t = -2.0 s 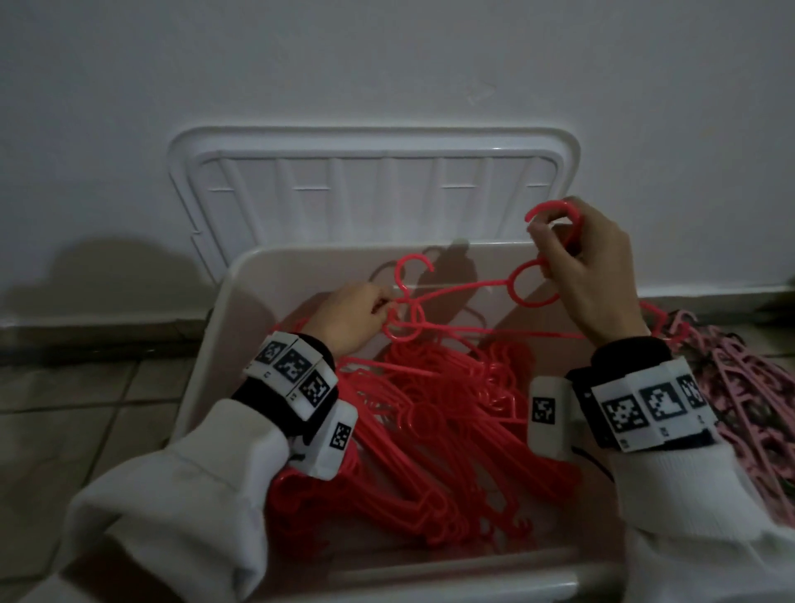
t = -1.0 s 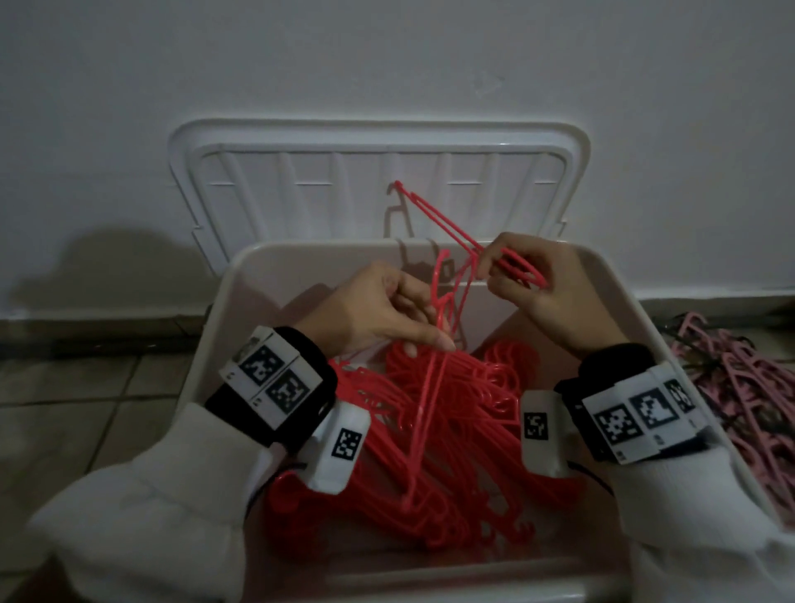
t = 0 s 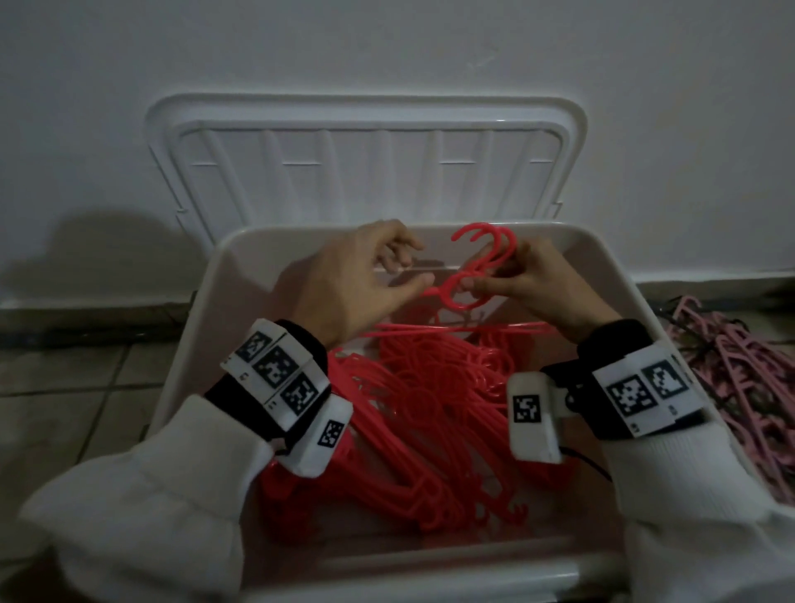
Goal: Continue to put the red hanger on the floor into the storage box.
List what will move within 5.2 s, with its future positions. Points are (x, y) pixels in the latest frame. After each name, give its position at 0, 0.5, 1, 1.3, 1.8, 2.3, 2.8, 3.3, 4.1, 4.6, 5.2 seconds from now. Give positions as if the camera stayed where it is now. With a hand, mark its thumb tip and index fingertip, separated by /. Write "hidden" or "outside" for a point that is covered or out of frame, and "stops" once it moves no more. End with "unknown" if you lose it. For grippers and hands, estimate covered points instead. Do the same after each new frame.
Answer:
bunch of red hangers: (462, 305) (480, 305) (484, 301) (485, 299) (499, 283) (504, 254) (491, 264) (472, 260) (445, 274) (439, 276) (458, 284)
red plastic hanger: hidden hidden hidden (421, 396) (427, 344) (398, 315) (398, 370) (402, 342) hidden hidden hidden
left hand: (435, 283)/(424, 261) (441, 316)/(429, 277) (411, 405)/(412, 374) (407, 373)/(410, 364) (416, 329)/(412, 322) (394, 323)/(396, 309) (395, 369)/(416, 374) (429, 359)/(427, 358) (447, 288)/(448, 285) (427, 288)/(453, 283) (393, 392)/(404, 373)
right hand: (456, 285)/(453, 264) (490, 270)/(489, 287) (491, 259)/(494, 281) (493, 255)/(492, 276) (510, 231)/(508, 260) (532, 207)/(528, 244) (513, 219)/(512, 251) (490, 225)/(482, 251) (455, 310)/(428, 274) (454, 262)/(448, 261) (468, 254)/(467, 259)

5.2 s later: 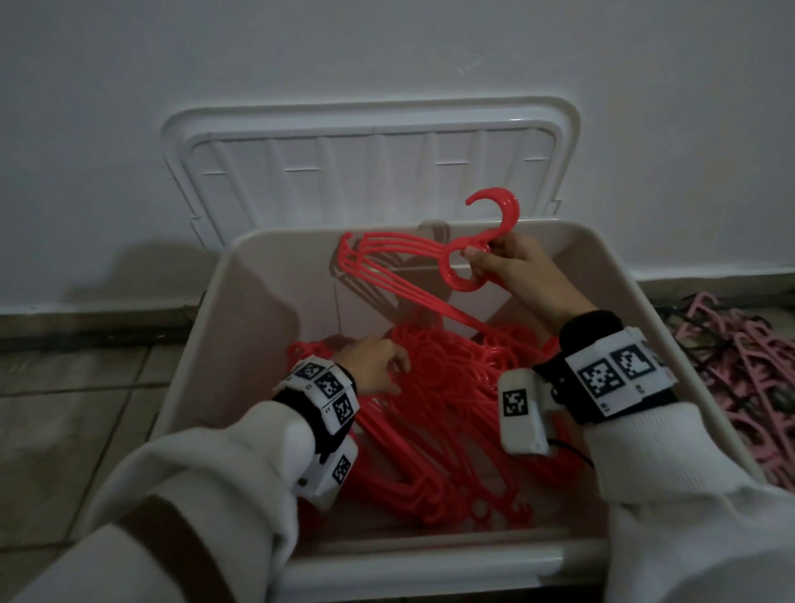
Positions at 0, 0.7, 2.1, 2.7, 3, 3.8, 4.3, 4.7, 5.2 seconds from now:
bunch of red hangers: (453, 280) (465, 287) (462, 309) (464, 305) (458, 321) (453, 318) (462, 309) (466, 307) (469, 303)
red plastic hanger: hidden hidden hidden (423, 390) (419, 343) hidden hidden hidden hidden
red plastic hanger: hidden hidden hidden hidden hidden hidden hidden (400, 400) (392, 370)
left hand: (397, 389)/(408, 371) (403, 356)/(411, 349) (420, 407)/(414, 384) (412, 367)/(415, 360) (421, 328)/(420, 318) (443, 305)/(434, 292) (409, 393)/(408, 372) (393, 376)/(395, 374) (376, 352)/(385, 348)
right hand: (463, 250)/(461, 255) (470, 257)/(469, 266) (461, 289)/(469, 292) (458, 290)/(462, 285) (450, 343)/(443, 313) (449, 304)/(443, 301) (467, 290)/(465, 289) (465, 287)/(464, 285) (472, 279)/(473, 280)

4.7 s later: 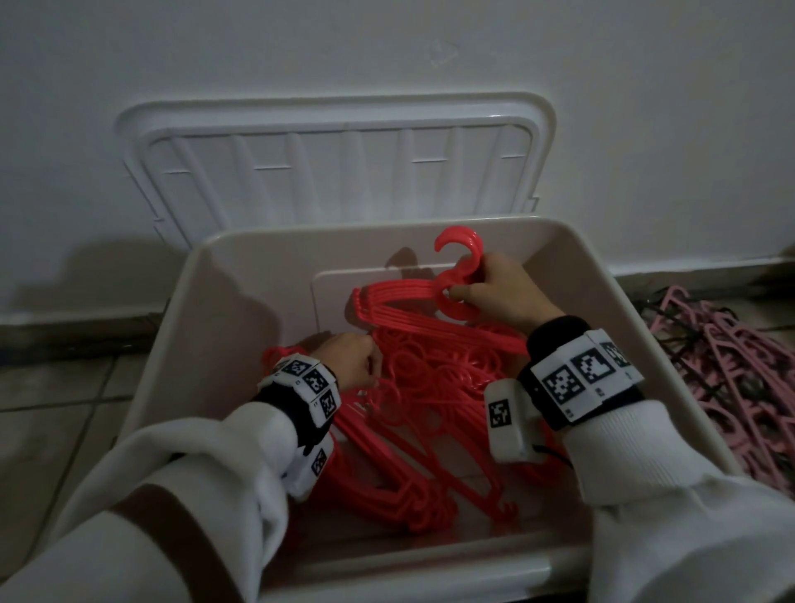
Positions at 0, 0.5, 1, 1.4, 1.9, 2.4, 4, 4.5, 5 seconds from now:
red plastic hanger: (383, 404) (374, 375) (344, 371) (339, 361) (358, 372) (349, 380) (364, 389) (359, 385) (353, 381)
left hand: (375, 380)/(377, 377) (356, 357)/(366, 353) (370, 345)/(362, 357) (342, 320)/(334, 343) (369, 327)/(364, 347) (353, 325)/(348, 334) (364, 339)/(354, 348) unknown

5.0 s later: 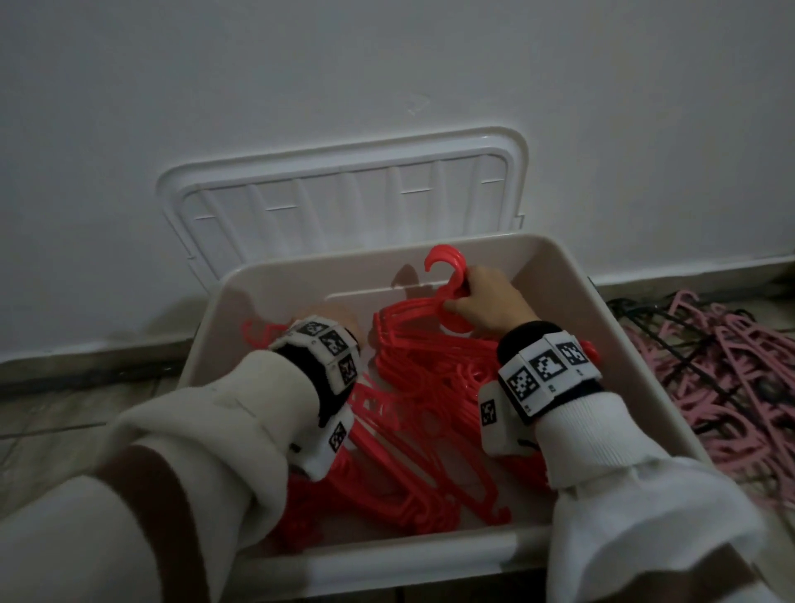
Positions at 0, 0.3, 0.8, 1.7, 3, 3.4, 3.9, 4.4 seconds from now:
bunch of red hangers: (447, 327) (445, 321) (431, 313) (427, 326) (433, 328) (426, 324) (416, 321) (425, 311)
red plastic hanger: (360, 392) (330, 352) (357, 344) hidden hidden hidden hidden hidden
red plastic hanger: hidden hidden hidden hidden (396, 336) (402, 316) hidden hidden
left hand: (342, 334)/(336, 331) (316, 320)/(323, 322) (374, 340)/(369, 320) (414, 325)/(411, 312) (382, 342)/(390, 334) (399, 318)/(398, 307) (413, 313)/(397, 304) (394, 396)/(396, 392)
right hand: (444, 301)/(449, 294) (440, 300)/(447, 297) (426, 304)/(426, 292) (430, 332)/(425, 324) (418, 321)/(419, 305) (405, 333)/(402, 306) (412, 318)/(400, 312) (428, 299)/(417, 284)

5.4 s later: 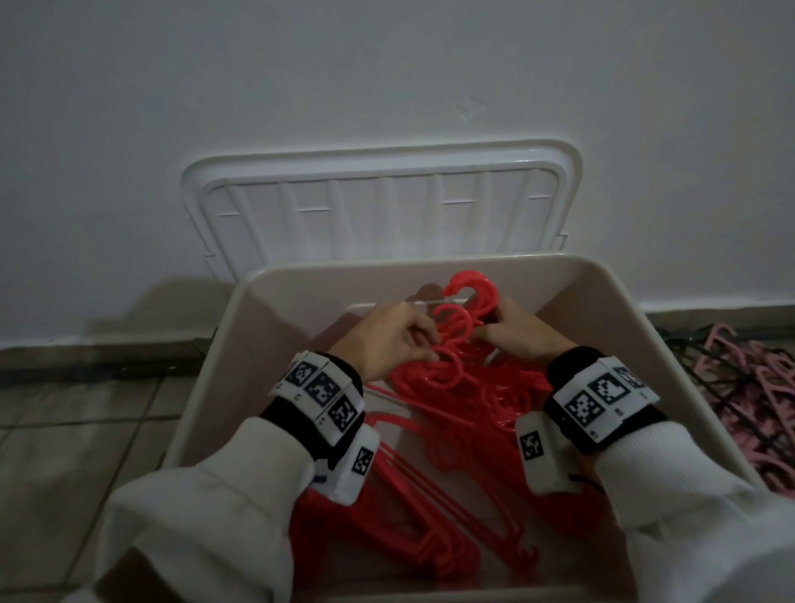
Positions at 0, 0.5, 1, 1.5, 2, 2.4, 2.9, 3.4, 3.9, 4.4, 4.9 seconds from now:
bunch of red hangers: (472, 333) (458, 343) (458, 355) (453, 342) (450, 344) (453, 343) (461, 340) (461, 336) (460, 335) (474, 335) (475, 340)
pair of red hangers: (447, 479) (447, 479) (447, 479) (447, 479) (434, 469) (421, 427) (412, 404) (377, 394) (381, 437) (382, 379) (328, 389)
left hand: (437, 356)/(437, 344) (456, 317)/(450, 308) (456, 347)/(437, 336) (421, 425)/(430, 404) (404, 443)/(411, 435) (398, 415)/(415, 412) (360, 406)/(369, 392) (341, 431)/(353, 415) (390, 461)/(393, 447) (382, 377)/(381, 388) (330, 371)/(327, 384)
right hand: (453, 334)/(446, 319) (444, 342)/(434, 312) (454, 348)/(443, 309) (443, 331)/(445, 298) (443, 331)/(446, 301) (447, 334)/(449, 308) (454, 329)/(455, 302) (461, 329)/(458, 292) (457, 335)/(457, 297) (476, 322)/(469, 284) (474, 334)/(466, 303)

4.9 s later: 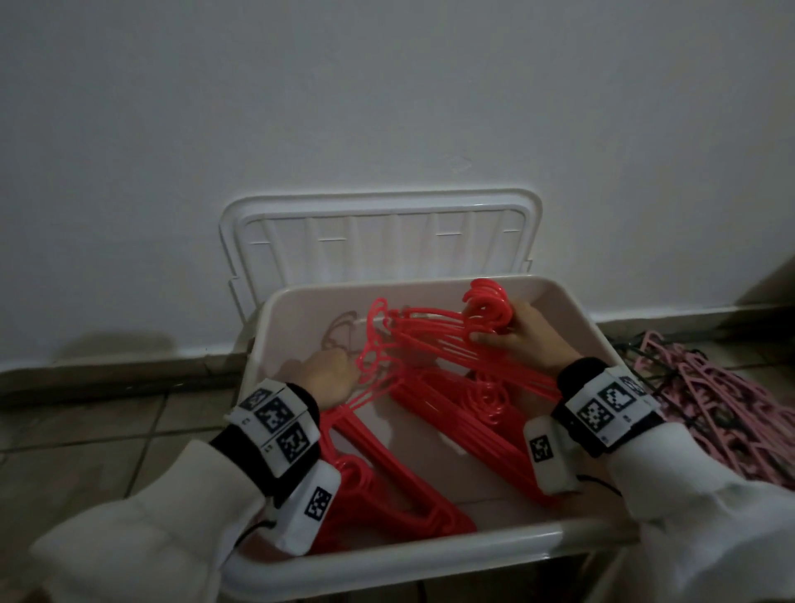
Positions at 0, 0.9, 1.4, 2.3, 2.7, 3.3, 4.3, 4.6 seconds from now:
bunch of red hangers: (470, 342) (423, 362) (444, 363) (475, 361) (509, 355) (483, 354) (448, 358) (457, 360)
small bunch of red hangers: hidden hidden hidden (411, 370) (369, 406) (355, 412) (363, 414) (359, 417)
left hand: (351, 372)/(346, 385) (451, 399)/(444, 403) (452, 371)/(434, 357) (431, 349)/(429, 353) (369, 364)/(374, 370) (358, 369)/(363, 379) (367, 369)/(371, 377) (363, 382)/(365, 383)
right hand: (468, 337)/(461, 313) (410, 367)/(407, 355) (432, 360)/(433, 325) (472, 353)/(454, 309) (519, 330)/(519, 302) (491, 321)/(487, 330) (464, 329)/(473, 330) (471, 349)/(479, 345)

